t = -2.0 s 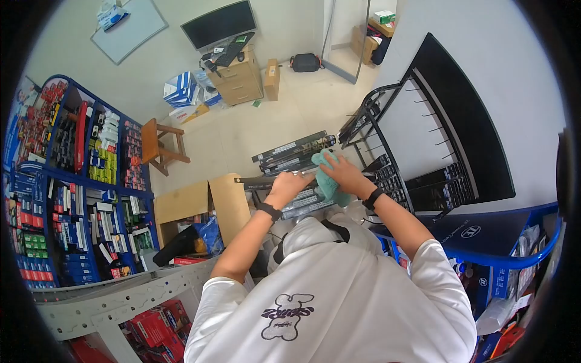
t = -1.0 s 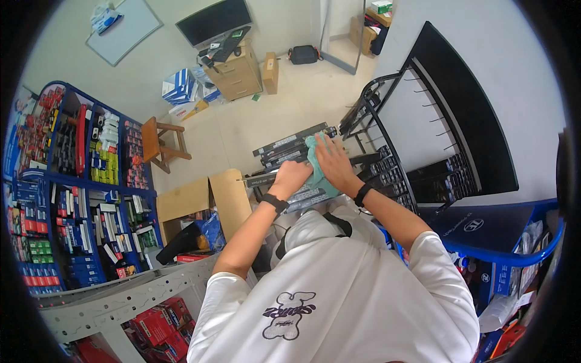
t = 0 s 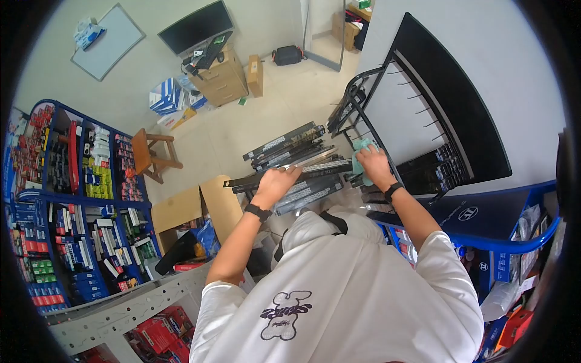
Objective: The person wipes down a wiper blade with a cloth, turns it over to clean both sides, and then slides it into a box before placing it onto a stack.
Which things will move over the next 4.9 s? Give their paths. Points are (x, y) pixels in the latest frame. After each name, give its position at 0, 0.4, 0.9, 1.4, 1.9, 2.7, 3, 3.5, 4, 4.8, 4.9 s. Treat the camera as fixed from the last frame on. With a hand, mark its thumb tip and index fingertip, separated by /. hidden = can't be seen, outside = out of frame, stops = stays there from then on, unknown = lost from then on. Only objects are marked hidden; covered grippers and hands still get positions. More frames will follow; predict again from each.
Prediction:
green cleaning cloth: (362, 159) (385, 169) (366, 159) (354, 153) (332, 145) (327, 163) (349, 157) (309, 162) (334, 159) (343, 142) (342, 134)
long black wiper blade box: (300, 174) (287, 173) (283, 168) (285, 164) (279, 173) (288, 171) (282, 172) (290, 171) (282, 174) (292, 172) (293, 174)
left hand: (291, 175)/(297, 165) (274, 181)/(275, 169) (272, 181)/(267, 166) (277, 177)/(266, 160) (272, 178)/(271, 164) (284, 169)/(286, 165) (279, 170)/(280, 167) (287, 168)/(289, 166) (282, 173)/(282, 169) (262, 185)/(265, 178) (263, 190)/(266, 180)
right hand: (364, 160)/(359, 154) (393, 160)/(387, 154) (375, 156)/(367, 145) (367, 153)/(360, 137) (347, 149)/(338, 132) (336, 159)/(330, 152) (357, 161)/(350, 150) (314, 165)/(310, 160) (340, 159)/(337, 155) (352, 141)/(358, 131) (352, 135)/(359, 128)

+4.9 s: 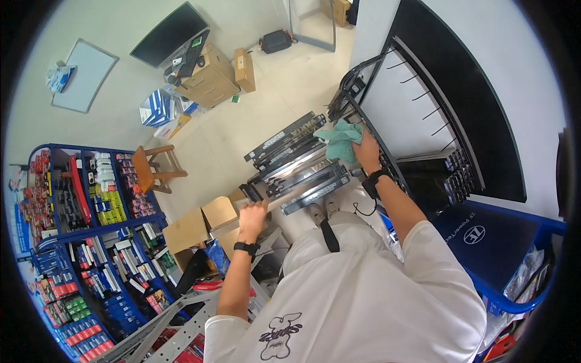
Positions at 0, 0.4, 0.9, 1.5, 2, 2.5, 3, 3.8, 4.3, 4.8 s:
green cleaning cloth: (340, 142) (354, 128) (356, 128) stops
long black wiper blade box: (290, 193) (295, 197) (297, 195) (282, 199) (290, 187) (333, 184) (333, 189) (327, 199) (333, 181) (343, 167)
left hand: (261, 213)/(263, 204) (266, 215)/(267, 204) (270, 206)/(272, 200) (277, 195)/(281, 186) (306, 196)/(314, 188) (316, 221)/(326, 215) (326, 215)/(332, 201) (319, 201)/(322, 193) (317, 186)/(319, 180) (325, 180)/(329, 168)
right hand: (352, 141)/(360, 132) (364, 129)/(376, 130) (369, 126)/(377, 120) (323, 179)/(322, 169) (313, 212)/(317, 192) (339, 211)/(351, 197) (335, 217)/(346, 197) (331, 213)/(335, 201) (341, 197)/(341, 193) (346, 177)/(346, 175)

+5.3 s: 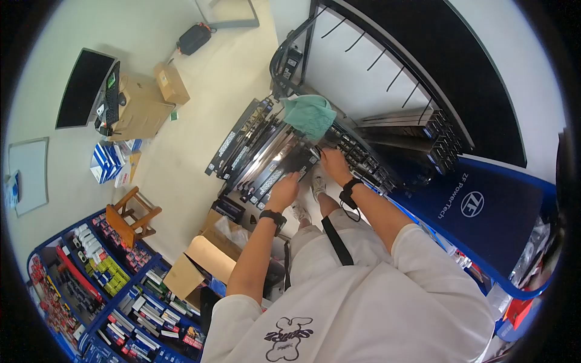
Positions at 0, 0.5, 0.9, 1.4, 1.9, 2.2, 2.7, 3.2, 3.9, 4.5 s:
long black wiper blade box: (320, 152) (324, 149) (335, 151) (340, 143) (330, 152) (330, 152) hidden hidden hidden hidden
long black wiper blade box: (290, 186) (290, 186) (290, 186) (290, 186) (290, 186) (290, 186) (290, 186) (290, 186) (287, 185) (277, 189)
left hand: (296, 182)/(297, 175) (295, 189)/(295, 182) (294, 194)/(295, 188) (291, 201)/(293, 194) (280, 208)/(280, 203) (277, 212)/(276, 208) (273, 203)/(272, 199) (274, 197)/(271, 190) (274, 199)/(272, 193) (278, 214)/(271, 211)
right hand: (320, 152)/(322, 154) (325, 148)/(327, 149) (335, 134)/(337, 135) (339, 132)/(343, 134) (316, 161)/(320, 160) (309, 176)/(312, 176) (311, 171)/(312, 170) (309, 168)/(310, 167) (305, 167)/(305, 167) (304, 176)/(303, 174)

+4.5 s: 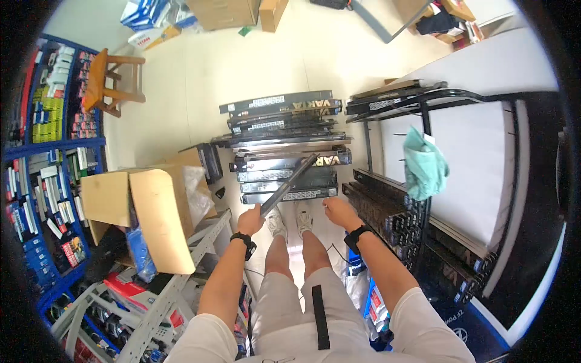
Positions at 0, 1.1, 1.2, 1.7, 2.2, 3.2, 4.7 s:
green cleaning cloth: (424, 164) (411, 163) (415, 166) (383, 220) (343, 244) (327, 254) (317, 276)
long black wiper blade box: (282, 190) (274, 194) (280, 196) (265, 209) (283, 229) (291, 247) (314, 252)
left hand: (263, 215)/(257, 205) (233, 245)/(222, 221) (234, 243)/(226, 221) (229, 241)/(224, 218) (229, 255)/(238, 235) (234, 261)/(248, 240) (246, 261)/(252, 250)
right hand: (327, 204)/(326, 201) (411, 170)/(423, 156) (417, 169)/(428, 156) (400, 199)/(400, 174) (336, 175)/(355, 136) (334, 196)/(334, 178) (306, 274)/(275, 273)

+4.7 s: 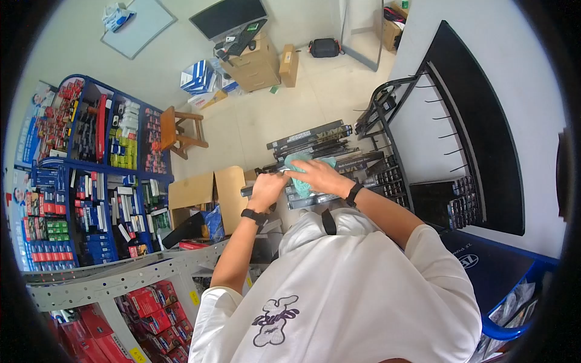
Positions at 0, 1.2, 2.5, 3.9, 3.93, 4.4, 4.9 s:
green cleaning cloth: (307, 172) (350, 151) (386, 181) (332, 171) (331, 171) (348, 186) (385, 196)
long black wiper blade box: (310, 174) (309, 168) (320, 181) (347, 181) (347, 181) (333, 188) (318, 183)
left hand: (281, 181)/(283, 175) (279, 174)/(285, 166) (290, 182)/(295, 175) (318, 179)/(319, 170) (318, 178)/(319, 170) (307, 180)/(310, 177) (294, 176)/(296, 173)
right hand: (309, 186)/(289, 170) (348, 161)/(335, 154) (390, 189)/(381, 176) (335, 192)/(327, 165) (335, 192)/(327, 165) (357, 196)/(348, 180) (393, 206)/(383, 188)

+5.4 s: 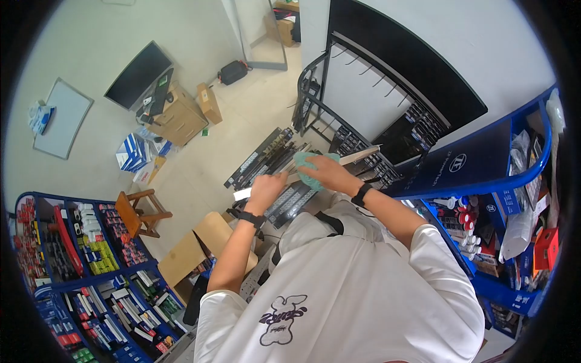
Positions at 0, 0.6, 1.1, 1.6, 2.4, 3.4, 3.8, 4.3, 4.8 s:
green cleaning cloth: (310, 167) (306, 166) (294, 162) (292, 176) (320, 174) (330, 189) (352, 194) (379, 197) (380, 194)
long black wiper blade box: (309, 172) (307, 165) (292, 164) (288, 163) (285, 172) (299, 195) (318, 202) (331, 199) (337, 193)
left hand: (283, 179)/(280, 177) (285, 179)/(286, 171) (293, 185)/(290, 177) (284, 185)/(282, 162) (283, 180)/(279, 166) (304, 193)/(303, 191) (322, 198)/(324, 196) (317, 196)/(317, 194) (328, 190)/(330, 187)
right hand: (318, 173)/(300, 166) (315, 166)/(300, 156) (304, 169)/(290, 155) (303, 187)/(292, 162) (330, 182)/(321, 161) (327, 200)/(317, 176) (352, 199)/(342, 187) (378, 201)/(371, 191) (375, 199)/(367, 186)

